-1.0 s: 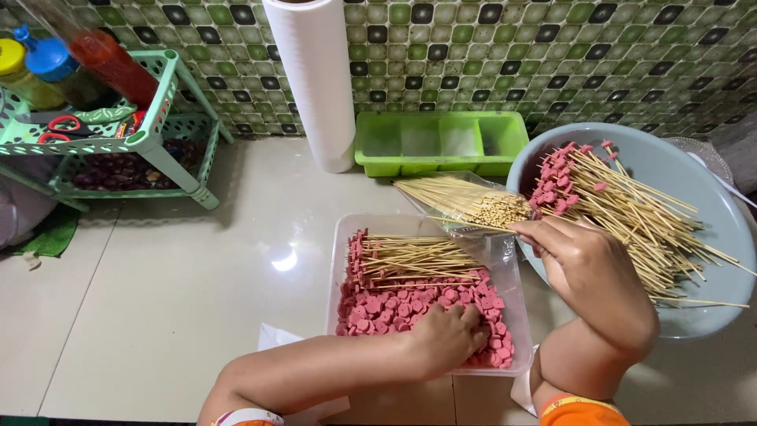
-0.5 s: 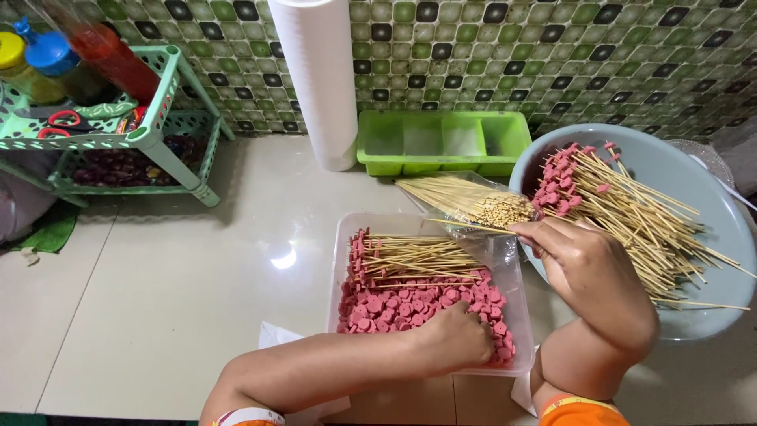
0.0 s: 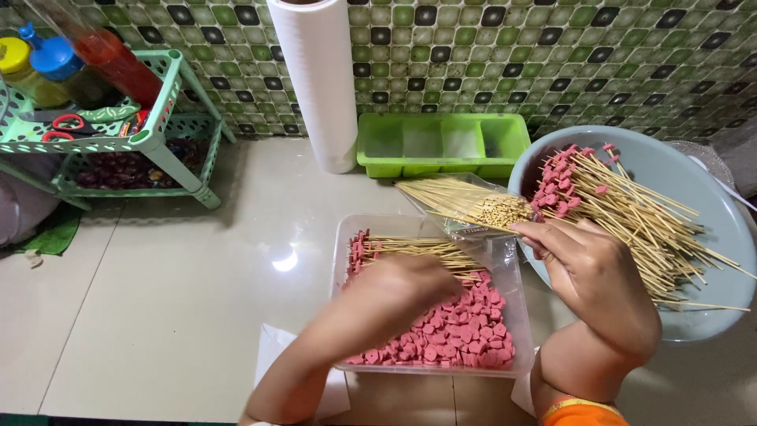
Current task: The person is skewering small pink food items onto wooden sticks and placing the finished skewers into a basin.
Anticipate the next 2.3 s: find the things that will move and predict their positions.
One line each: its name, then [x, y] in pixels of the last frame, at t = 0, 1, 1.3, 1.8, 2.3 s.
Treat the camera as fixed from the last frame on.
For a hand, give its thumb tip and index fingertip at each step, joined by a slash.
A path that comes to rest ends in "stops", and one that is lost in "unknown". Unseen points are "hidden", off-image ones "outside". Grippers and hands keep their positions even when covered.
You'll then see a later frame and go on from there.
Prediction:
wooden skewer: [475, 222] [454, 240] [453, 246] [445, 253] hidden
left hand: [443, 303]/[457, 289] [407, 247]/[407, 221] [414, 250]/[410, 234] [430, 253]/[427, 247] [371, 251]/[370, 255]
right hand: [539, 255]/[516, 222] [520, 270]/[492, 236] [524, 277]/[492, 243] [509, 282]/[481, 251] [491, 222]/[482, 224]

